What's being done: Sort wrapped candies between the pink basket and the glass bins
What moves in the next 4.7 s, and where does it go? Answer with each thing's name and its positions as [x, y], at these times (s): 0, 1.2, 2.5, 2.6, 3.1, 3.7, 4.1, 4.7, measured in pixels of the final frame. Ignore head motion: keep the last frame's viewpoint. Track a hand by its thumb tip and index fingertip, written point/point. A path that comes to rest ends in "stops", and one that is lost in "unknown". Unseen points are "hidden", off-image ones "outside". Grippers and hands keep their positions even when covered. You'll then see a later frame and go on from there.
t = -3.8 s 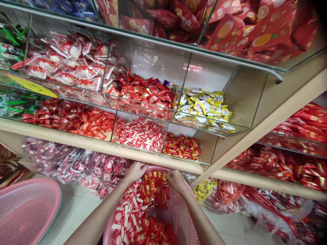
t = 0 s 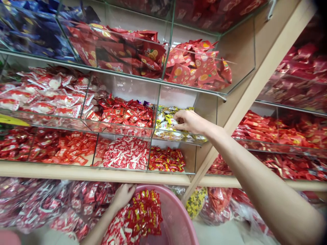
yellow and white wrapped candies: [174, 122] [166, 217] hidden hidden [165, 224] [165, 227] stops
right hand: [174, 127]/[175, 124] [171, 224]/[169, 223] unknown

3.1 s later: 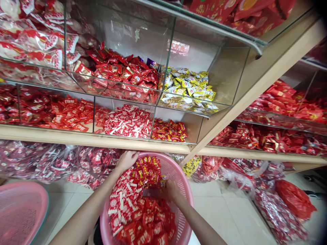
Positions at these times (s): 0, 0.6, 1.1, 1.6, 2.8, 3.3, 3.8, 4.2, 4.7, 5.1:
yellow and white wrapped candies: hidden hidden hidden [203, 86] [169, 182] [170, 188] [170, 196] stops
right hand: [165, 187]/[164, 188] [185, 158]/[181, 159] [209, 89]/[201, 86] [205, 91]/[196, 89] [173, 184]/[171, 184] unknown

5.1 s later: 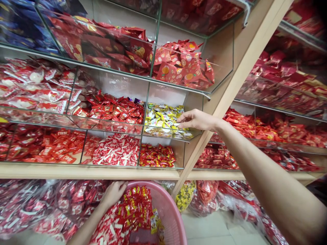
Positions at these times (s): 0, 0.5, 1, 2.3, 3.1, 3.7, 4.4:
yellow and white wrapped candies: hidden [178, 122] [180, 120] [181, 124] [140, 219] [135, 235] [139, 236]
right hand: [178, 127]/[177, 124] [175, 127]/[176, 123] [179, 125]/[180, 120] [182, 129]/[180, 127] [145, 225]/[145, 222] [140, 240]/[139, 232] [152, 240]/[150, 228]

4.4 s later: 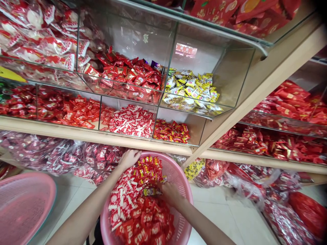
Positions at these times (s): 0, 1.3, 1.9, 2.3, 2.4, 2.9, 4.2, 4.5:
yellow and white wrapped candies: hidden hidden hidden [189, 81] [189, 82] [201, 83] [174, 149] [166, 180]
right hand: [160, 196]/[159, 188] [175, 169]/[169, 172] [208, 81]/[197, 77] [197, 81]/[184, 81] [196, 82]/[184, 81] [202, 86]/[195, 84] [176, 154]/[177, 152] [169, 180]/[170, 179]

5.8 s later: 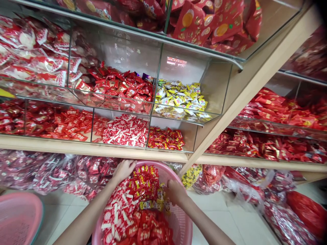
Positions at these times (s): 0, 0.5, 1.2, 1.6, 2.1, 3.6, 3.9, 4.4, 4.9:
yellow and white wrapped candies: hidden hidden [193, 94] [195, 101] [197, 100] [163, 196] [158, 193] hidden hidden
right hand: [166, 185]/[167, 189] [194, 96]/[193, 99] [194, 99]/[195, 97] [196, 110]/[197, 108] [194, 110]/[199, 107] [171, 199]/[168, 196] [156, 204]/[151, 203] [152, 196]/[151, 195] [199, 103]/[198, 100]

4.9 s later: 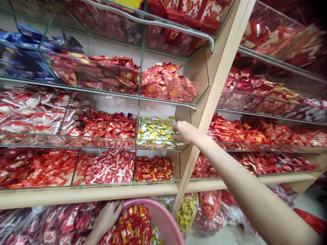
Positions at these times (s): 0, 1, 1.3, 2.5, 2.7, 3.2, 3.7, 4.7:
yellow and white wrapped candies: [174, 129] [169, 132] [169, 134] outside outside outside outside hidden
right hand: [175, 135]/[174, 132] [171, 138]/[169, 134] [172, 138]/[172, 138] outside outside outside outside [172, 133]/[171, 129]

